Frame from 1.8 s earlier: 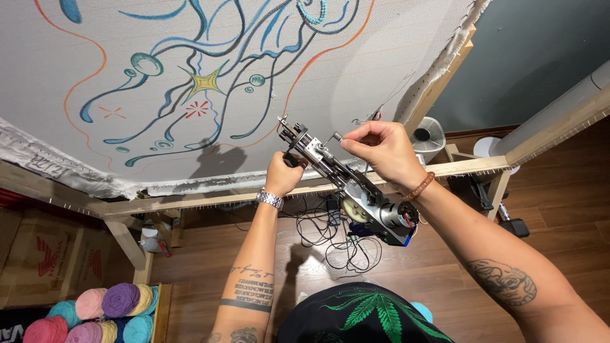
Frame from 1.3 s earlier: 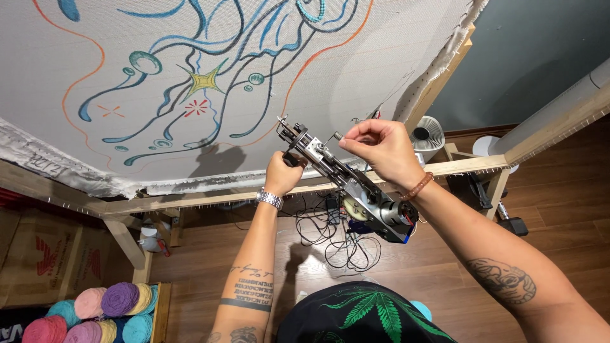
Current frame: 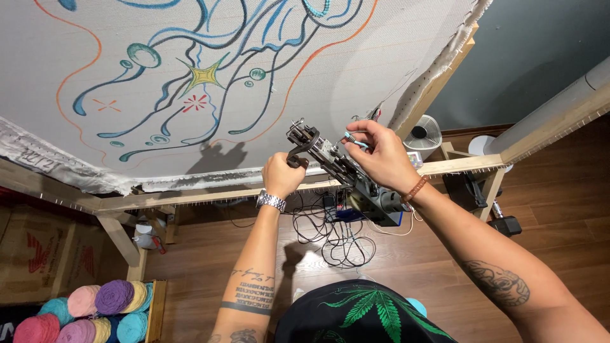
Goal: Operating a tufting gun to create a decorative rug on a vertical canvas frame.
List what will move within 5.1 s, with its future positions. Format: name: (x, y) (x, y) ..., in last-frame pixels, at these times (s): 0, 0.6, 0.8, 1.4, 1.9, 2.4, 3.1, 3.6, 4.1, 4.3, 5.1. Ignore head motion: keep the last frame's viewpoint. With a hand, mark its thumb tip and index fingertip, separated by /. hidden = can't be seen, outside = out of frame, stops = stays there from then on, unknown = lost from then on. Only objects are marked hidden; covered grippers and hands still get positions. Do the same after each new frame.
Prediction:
silver tufting gun: (349, 177) (348, 184) (344, 206) (339, 225) (343, 223) (341, 216) (318, 231) (322, 233) stops
light blue yarn strand: (354, 140) (353, 135) (358, 129) (327, 171) (328, 169) (324, 163) (322, 183) (329, 193) stops
wire yarn threader with red tassel: (379, 106) (379, 106) (379, 106) (379, 106) (385, 106) (388, 107) hidden hidden hidden hidden (291, 112)
left hand: (302, 164)/(295, 174) (302, 164)/(295, 173) (305, 170)/(300, 173) (324, 175)/(330, 155) (319, 178)/(322, 168) (313, 172)/(321, 145) (318, 181)/(322, 161) (324, 188)/(325, 168) stops
right hand: (349, 149)/(346, 129) (357, 113)/(355, 115) (376, 85)/(373, 87) (324, 128)/(322, 128) (375, 105)/(378, 104) (421, 69)/(425, 68) (303, 131)/(292, 126) (306, 137)/(295, 135) (310, 143)/(297, 142) (311, 142)/(298, 142) (313, 146)/(304, 145)

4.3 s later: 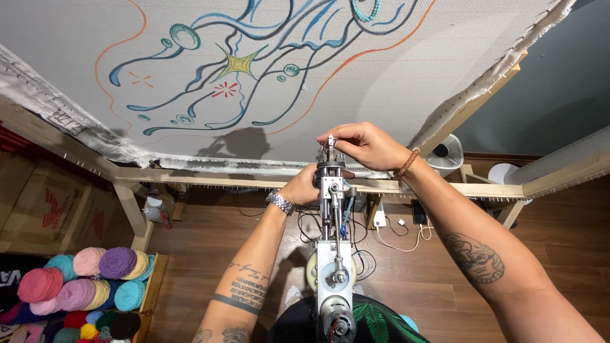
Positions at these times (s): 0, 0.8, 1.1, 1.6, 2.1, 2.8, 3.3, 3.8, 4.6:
silver tufting gun: (334, 241) (332, 239) (331, 239) (325, 241) (324, 244) (321, 245) (320, 244) (325, 243) (326, 240)
light blue yarn strand: (347, 204) (344, 202) (343, 203) (338, 200) (332, 191) (331, 193) (328, 189) (334, 181) (334, 182)
wire yarn threader with red tassel: hidden (322, 115) (330, 123) (299, 145) (298, 150) (303, 154) (294, 153) (296, 148) (301, 152)
left hand: (338, 196)/(344, 177) (335, 195)/(342, 177) (334, 196)/(341, 177) (327, 198)/(334, 178) (324, 197)/(326, 163) (322, 197)/(319, 147) (320, 196)/(317, 154) (327, 196)/(325, 174) (323, 197)/(320, 181)
right hand: (334, 146)/(321, 145) (336, 151)/(328, 148) (332, 153)/(325, 152) (345, 154)/(341, 151) (352, 171)/(350, 163) (357, 164)/(357, 170) (349, 169)/(343, 171) (336, 164)/(330, 155) (331, 159)/(319, 156)

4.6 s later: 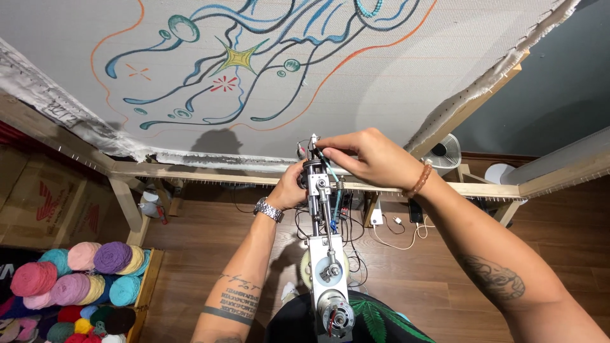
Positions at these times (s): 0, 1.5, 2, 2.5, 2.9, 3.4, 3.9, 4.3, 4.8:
silver tufting gun: (325, 236) (325, 239) (326, 239) (321, 234) (319, 237) (320, 240) (322, 240) (322, 232) (302, 227)
light blue yarn strand: (334, 177) (330, 166) (330, 170) (354, 178) (321, 170) (323, 178) (325, 179) (323, 168) (310, 182)
wire yarn threader with red tassel: (302, 145) (351, 165) (351, 185) (374, 160) (393, 139) (417, 113) (409, 101) (409, 94) (409, 94)
left hand: (322, 193)/(319, 177) (330, 193)/(326, 177) (331, 190)/(327, 178) (322, 187)/(318, 178) (323, 192)/(318, 181) (328, 194)/(328, 176) (329, 195)/(328, 177) (327, 188)/(323, 165) (300, 184)/(287, 166)
right hand: (331, 153)/(319, 150) (355, 171)/(353, 171) (361, 190)/(356, 190) (388, 180)/(383, 179) (460, 113)/(463, 106) (454, 85)/(459, 83) (455, 82)/(457, 82) (390, 114)/(388, 117) (325, 196)/(326, 200)

